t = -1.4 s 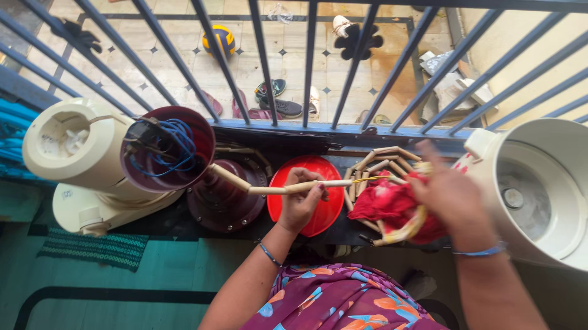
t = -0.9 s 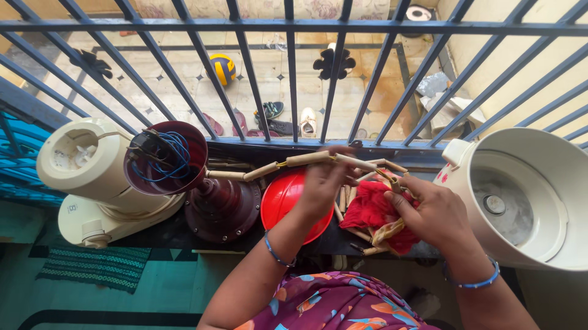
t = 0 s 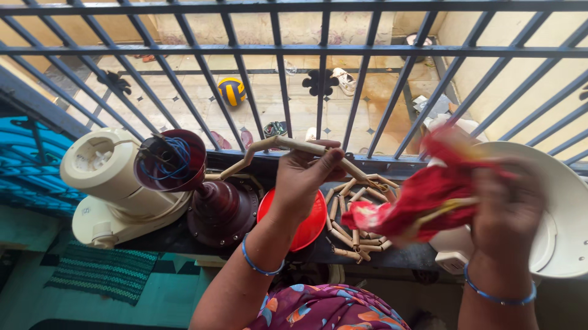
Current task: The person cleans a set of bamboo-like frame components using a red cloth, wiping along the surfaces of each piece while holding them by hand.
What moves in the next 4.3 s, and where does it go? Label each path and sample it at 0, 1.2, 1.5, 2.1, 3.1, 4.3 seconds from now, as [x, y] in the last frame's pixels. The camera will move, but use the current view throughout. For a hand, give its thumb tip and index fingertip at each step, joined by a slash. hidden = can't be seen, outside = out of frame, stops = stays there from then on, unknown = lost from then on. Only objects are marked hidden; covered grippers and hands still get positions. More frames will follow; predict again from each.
string of bamboo-like tubes on yellow wire: [317, 149] [320, 155] [323, 149] [323, 146] [336, 157] [330, 158]
red patterned cloth: [432, 197] [374, 221] [456, 205] [386, 247] [353, 231] [377, 222]
left hand: [334, 155]/[338, 147] [330, 157]/[329, 146] [329, 150]/[329, 140] [313, 138]/[313, 129] [349, 168]/[350, 159] [337, 166]/[337, 154]
right hand: [470, 176]/[474, 177] [413, 195]/[410, 181] [513, 194]/[528, 175] [413, 231]/[413, 223] [359, 203]/[363, 195] [402, 205]/[395, 184]

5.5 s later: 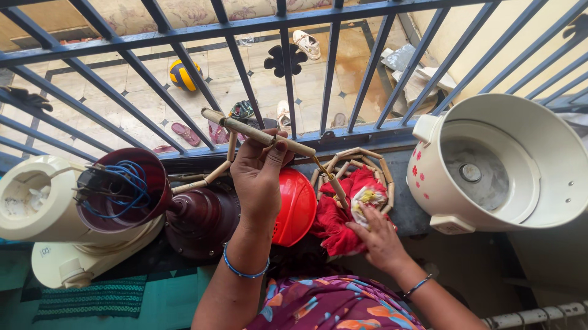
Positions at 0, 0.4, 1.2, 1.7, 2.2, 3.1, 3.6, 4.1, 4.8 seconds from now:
string of bamboo-like tubes on yellow wire: [299, 148] [299, 156] [300, 172] [292, 166] [301, 161] [313, 174] [317, 172] [318, 173] [315, 163]
red patterned cloth: [351, 211] [416, 236] [323, 204] [331, 212] [348, 221] [374, 218] [347, 185] [400, 178] [367, 195]
left hand: [279, 144]/[276, 132] [279, 150]/[277, 138] [302, 177]/[302, 163] [284, 164]/[284, 155] [280, 152]/[281, 141] [308, 172]/[312, 163] [334, 183]/[336, 173] [312, 171]/[314, 158] [307, 164]/[311, 149]
right hand: [363, 246]/[349, 223] [486, 231]/[469, 224] [330, 225]/[337, 211] [343, 216]/[353, 202] [340, 224]/[352, 196] [397, 197]/[405, 175] [333, 202]/[343, 174] [402, 174]/[406, 154] [399, 173]/[391, 168]

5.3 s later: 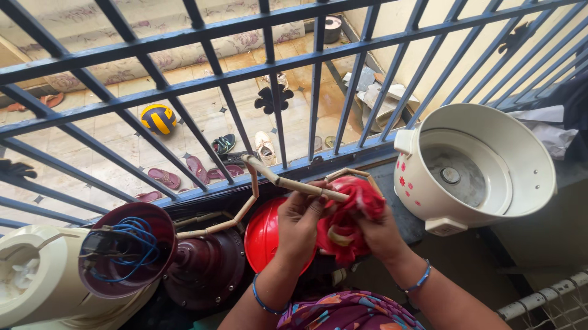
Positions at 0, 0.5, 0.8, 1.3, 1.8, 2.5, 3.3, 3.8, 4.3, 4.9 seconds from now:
string of bamboo-like tubes on yellow wire: [312, 190] [301, 191] [301, 193] [300, 197] [300, 202] [305, 200] [291, 204] [289, 202] [304, 195] [321, 203]
red patterned cloth: [349, 218] [431, 202] [352, 232] [345, 233] [349, 231] [339, 229] [352, 215] [322, 239] [355, 224] [386, 263]
left hand: [321, 198]/[324, 183] [291, 193]/[292, 178] [289, 196]/[290, 181] [289, 198]/[290, 181] [318, 210]/[320, 200] [321, 210]/[320, 200] [296, 207]/[296, 196] [294, 207]/[295, 196] [308, 201]/[308, 189] [306, 206]/[303, 191]
right hand: [350, 209]/[345, 191] [425, 209]/[425, 189] [363, 264]/[352, 251] [326, 232]/[334, 214] [334, 233]/[341, 219] [334, 228]/[336, 198] [362, 208]/[359, 198] [344, 243]/[341, 218] [360, 245]/[378, 234] [372, 251]/[372, 221]

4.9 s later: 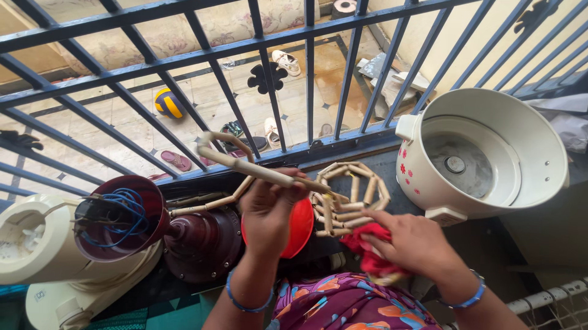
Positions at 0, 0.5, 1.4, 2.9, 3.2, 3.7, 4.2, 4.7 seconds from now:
string of bamboo-like tubes on yellow wire: [312, 186] [318, 212] [307, 229] [259, 217] [257, 242] [288, 241] [295, 251] [300, 248]
red patterned cloth: [375, 249] [370, 243] [377, 248] [344, 194] stops
left hand: [298, 188]/[295, 173] [331, 222]/[328, 206] [154, 241]/[165, 217] [239, 236]/[248, 230] [240, 267]/[251, 256] [266, 260]/[266, 229] [293, 258]/[301, 231] [291, 252]/[297, 217]
right hand: [366, 239]/[369, 210] [356, 226]/[348, 202] [417, 197]/[406, 191] [304, 200]/[304, 185] [274, 228]/[271, 209] [336, 208]/[331, 205] [333, 239]/[337, 228] [345, 217]/[339, 218]

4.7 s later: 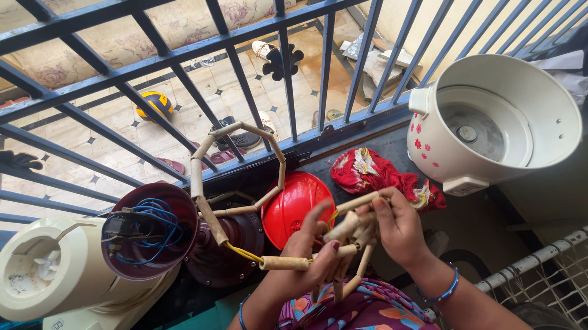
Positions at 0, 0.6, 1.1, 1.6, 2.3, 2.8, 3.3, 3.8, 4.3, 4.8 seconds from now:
string of bamboo-like tubes on yellow wire: [338, 240] [344, 235] [337, 237] [345, 246] [364, 238] [361, 235] [347, 226] [358, 217] [363, 226] [383, 233]
left hand: [334, 245]/[331, 209] [333, 241]/[338, 231] [324, 224]/[332, 214] [341, 251]/[355, 233] [334, 258]/[362, 216] [348, 269]/[356, 256] [332, 245]/[347, 229] [338, 224]/[359, 204] [354, 239]/[373, 223] [366, 238]/[396, 214]
right hand: [377, 202]/[369, 204] [389, 188]/[376, 191] [395, 211]/[379, 199] [380, 213]/[375, 209] [457, 213]/[431, 207] [441, 167]/[406, 149] [413, 252]/[407, 249] [424, 232]/[409, 234] [467, 207]/[472, 187] [501, 194]/[513, 181]

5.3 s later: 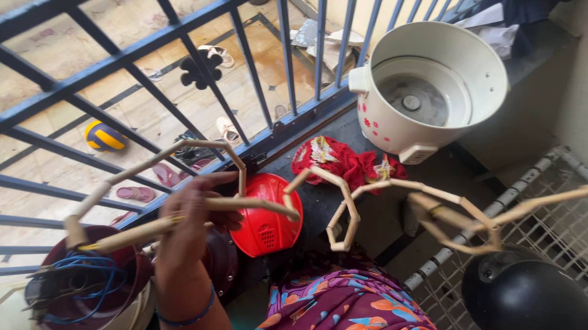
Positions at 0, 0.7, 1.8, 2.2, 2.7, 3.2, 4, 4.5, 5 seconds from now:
string of bamboo-like tubes on yellow wire: [345, 197] [316, 268] [350, 224] [355, 217] [353, 210] [346, 224] [302, 267] [318, 268] [294, 161]
left hand: [200, 181]/[231, 178] [122, 235]/[183, 237] [151, 248]/[200, 240] [160, 240]/[203, 228] [139, 234]/[180, 212] [107, 233]/[150, 221] [96, 237]/[135, 230] [97, 233]/[134, 223] [173, 207]/[195, 195]
right hand: [460, 201]/[464, 187] [523, 142]/[529, 128] outside [463, 48]/[466, 40] [374, 206]/[371, 195] [385, 224]/[391, 214] [350, 252]/[355, 247] [467, 190]/[445, 184] [537, 31]/[520, 31]

